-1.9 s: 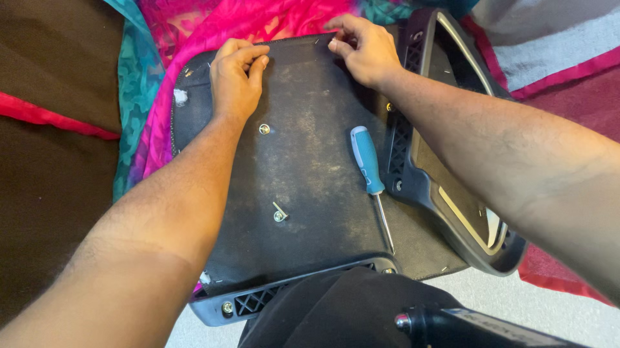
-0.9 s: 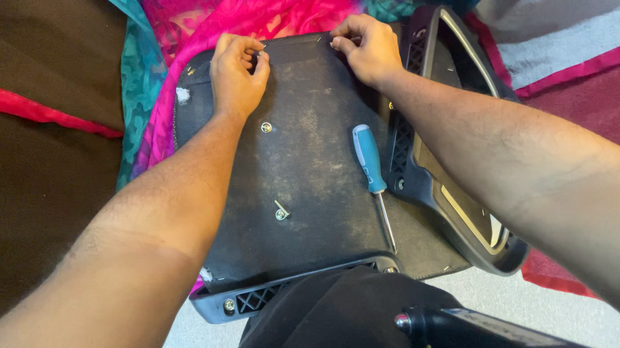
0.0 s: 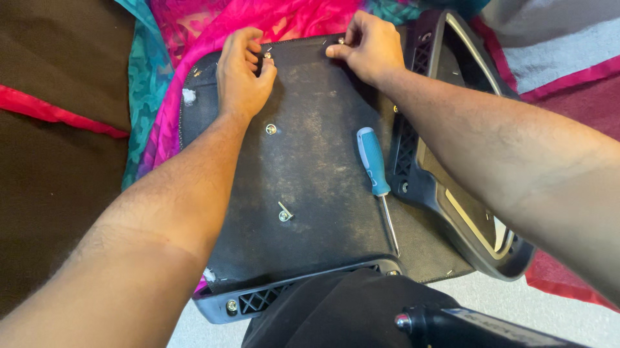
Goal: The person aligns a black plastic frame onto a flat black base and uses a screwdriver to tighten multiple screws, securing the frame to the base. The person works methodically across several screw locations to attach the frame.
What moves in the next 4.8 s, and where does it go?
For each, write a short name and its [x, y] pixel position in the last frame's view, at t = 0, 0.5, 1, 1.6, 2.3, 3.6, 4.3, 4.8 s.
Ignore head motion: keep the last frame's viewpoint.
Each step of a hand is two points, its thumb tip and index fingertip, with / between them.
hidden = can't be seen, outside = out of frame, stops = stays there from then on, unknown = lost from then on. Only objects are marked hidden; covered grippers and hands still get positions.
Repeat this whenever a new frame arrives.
right hand: [333, 52]/[354, 43] [336, 47]/[341, 26] [333, 43]/[345, 39] [333, 43]/[340, 35] [331, 42]/[337, 35] [334, 46]/[347, 42] [333, 44]/[338, 31] [334, 47]/[349, 42]

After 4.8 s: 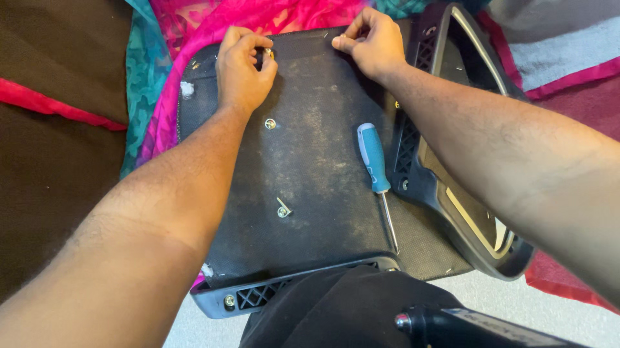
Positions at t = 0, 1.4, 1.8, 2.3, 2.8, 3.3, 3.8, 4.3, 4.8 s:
right hand: [337, 44]/[353, 39] [338, 46]/[346, 39] [336, 45]/[344, 39] [335, 48]/[355, 44] [334, 45]/[350, 30] [333, 43]/[340, 37] [332, 47]/[352, 42] [337, 49]/[356, 32] [340, 58]/[354, 7]

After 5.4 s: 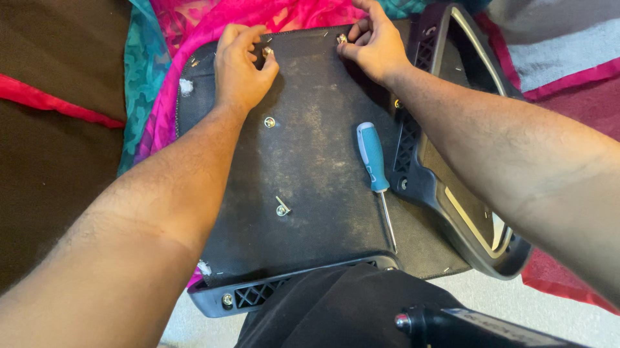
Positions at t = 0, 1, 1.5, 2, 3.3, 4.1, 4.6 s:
left hand: [271, 56]/[264, 34] [268, 57]/[264, 34] [266, 55]/[267, 36] [271, 51]/[268, 44] [270, 48]/[264, 44] [270, 47]/[259, 48] [269, 52]/[264, 49]
right hand: [341, 49]/[355, 2] [344, 48]/[350, 10] [346, 48]/[349, 10] [339, 36]/[340, 30] [335, 35]/[346, 31] [335, 35]/[341, 31] [333, 41]/[349, 37]

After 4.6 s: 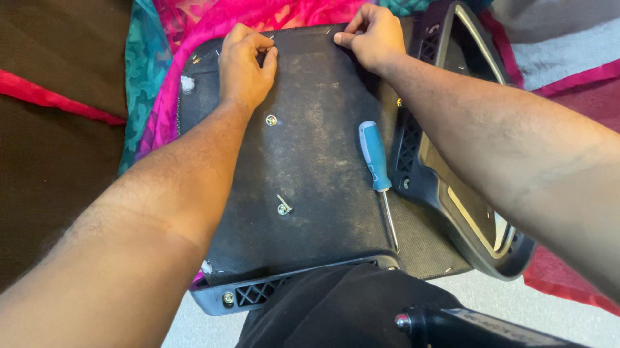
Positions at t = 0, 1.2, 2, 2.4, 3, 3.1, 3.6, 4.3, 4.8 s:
blue-handled screwdriver: [382, 183] [347, 161] [367, 157] [369, 162] stops
long brass screw: [285, 202] [285, 202] [287, 188] [255, 121] [180, 20] [182, 22] [183, 26] stops
brass screw with washer: [268, 50] [267, 22] stops
brass screw with washer: [342, 36] [353, 10] stops
left hand: [275, 50]/[269, 47] [272, 151]/[261, 125] [281, 212]/[290, 208] [257, 142]/[251, 134] [178, 22]/[174, 12] [181, 24]/[175, 16] [174, 31]/[175, 20] [176, 31]/[177, 20] [183, 18]/[172, 15]
right hand: [339, 40]/[354, 36] [342, 195]/[335, 138] [338, 185]/[341, 144] [340, 189]/[343, 151] [341, 189]/[347, 150] stops

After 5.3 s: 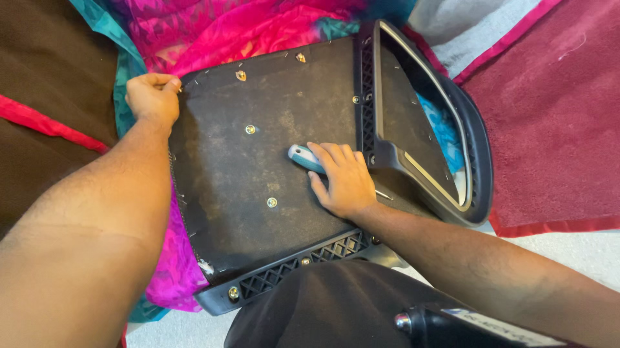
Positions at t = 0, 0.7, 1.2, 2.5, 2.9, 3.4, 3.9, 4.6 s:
left hand: [177, 82]/[174, 82] [178, 79]/[167, 73] [174, 86]/[169, 84] [179, 85]/[170, 84] [178, 87]/[181, 81] [186, 80]/[152, 72] [178, 95]/[185, 73] [184, 74]/[153, 66]

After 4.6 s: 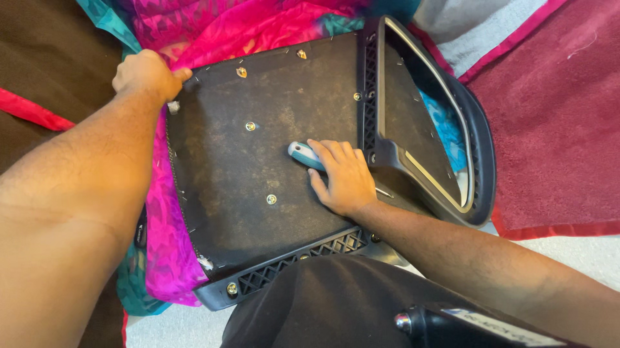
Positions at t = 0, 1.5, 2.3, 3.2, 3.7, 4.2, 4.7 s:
blue-handled screwdriver: [337, 170] [337, 170] [336, 169] [336, 169] [336, 169] [338, 171] [343, 216]
long brass screw: hidden hidden hidden hidden [175, 83] [182, 85] [190, 88]
left hand: [186, 75]/[157, 67] [177, 86]/[165, 65] [180, 89]/[162, 80] [170, 86]/[166, 67] [170, 89]/[183, 81] [187, 92]/[182, 43] [366, 124]/[336, 94]
right hand: [312, 174]/[311, 141] [312, 173]/[311, 141] [312, 173]/[310, 140] [312, 174]/[311, 141] [312, 173]/[310, 140] [312, 174]/[312, 142] [316, 233]/[301, 199]

